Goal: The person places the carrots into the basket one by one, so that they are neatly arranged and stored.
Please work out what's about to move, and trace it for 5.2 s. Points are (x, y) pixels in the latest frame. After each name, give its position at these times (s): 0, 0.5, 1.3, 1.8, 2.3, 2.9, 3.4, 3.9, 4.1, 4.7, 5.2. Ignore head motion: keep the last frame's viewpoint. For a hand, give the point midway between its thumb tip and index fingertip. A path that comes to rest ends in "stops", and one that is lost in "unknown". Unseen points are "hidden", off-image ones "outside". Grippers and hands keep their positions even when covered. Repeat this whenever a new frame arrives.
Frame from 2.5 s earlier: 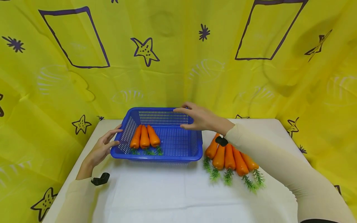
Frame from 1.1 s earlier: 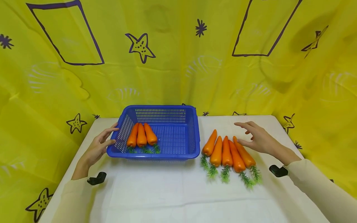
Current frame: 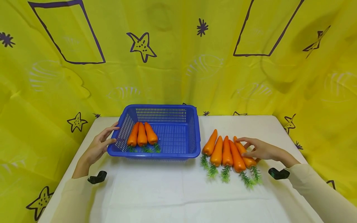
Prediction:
orange toy carrot with green leaves: (245, 154) (245, 154) (246, 153) (251, 140) (255, 119) (250, 110) (223, 107) (191, 112) (182, 116) (165, 127) (161, 132)
right hand: (242, 149) (241, 149) (242, 147) (248, 136) (254, 115) (250, 104) (222, 102) (188, 108) (178, 111) (162, 123) (157, 128)

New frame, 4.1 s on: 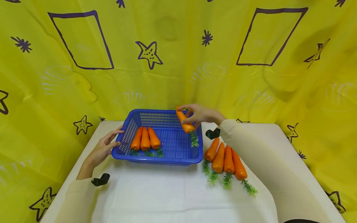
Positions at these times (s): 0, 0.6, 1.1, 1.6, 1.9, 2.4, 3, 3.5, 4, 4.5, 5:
orange toy carrot with green leaves: (185, 121) (168, 131) (164, 137) stops
right hand: (182, 117) (165, 127) (160, 133) (159, 134) (159, 134) (158, 134) (164, 130) (178, 125) (207, 129) (233, 140) (238, 150)

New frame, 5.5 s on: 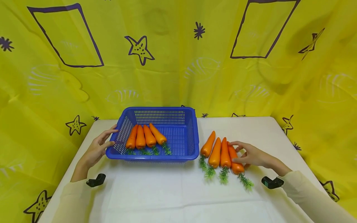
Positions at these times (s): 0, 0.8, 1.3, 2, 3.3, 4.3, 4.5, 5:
orange toy carrot with green leaves: (235, 159) (237, 159) (239, 157) (239, 141) (207, 117) (168, 124) (165, 126) (166, 132)
right hand: (234, 153) (235, 154) (236, 152) (237, 138) (205, 114) (165, 120) (162, 123) (162, 129)

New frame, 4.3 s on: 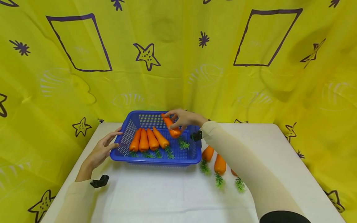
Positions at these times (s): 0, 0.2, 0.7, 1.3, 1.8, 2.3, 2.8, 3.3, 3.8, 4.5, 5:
orange toy carrot with green leaves: (172, 127) (169, 129) (169, 135) stops
right hand: (168, 123) (166, 126) (165, 132) (165, 135) (165, 135) (165, 134) (170, 131) (182, 126) (207, 129) (229, 140) (234, 151)

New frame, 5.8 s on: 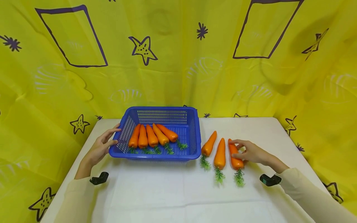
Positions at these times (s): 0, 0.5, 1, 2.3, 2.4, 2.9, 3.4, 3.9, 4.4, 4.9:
orange toy carrot with green leaves: (235, 155) (235, 156) (237, 156) (235, 125) (232, 123) (208, 116) (180, 114) (155, 119) (142, 128) (138, 131)
right hand: (233, 150) (233, 150) (234, 150) (232, 121) (229, 120) (205, 111) (177, 109) (151, 115) (140, 123) (136, 126)

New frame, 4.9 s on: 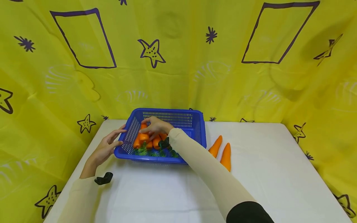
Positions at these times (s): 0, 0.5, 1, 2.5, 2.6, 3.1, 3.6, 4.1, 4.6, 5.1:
right hand: (142, 128) (141, 130) (140, 130) (159, 127) (164, 128) (195, 130) (222, 139) (229, 146) (229, 152) (227, 155)

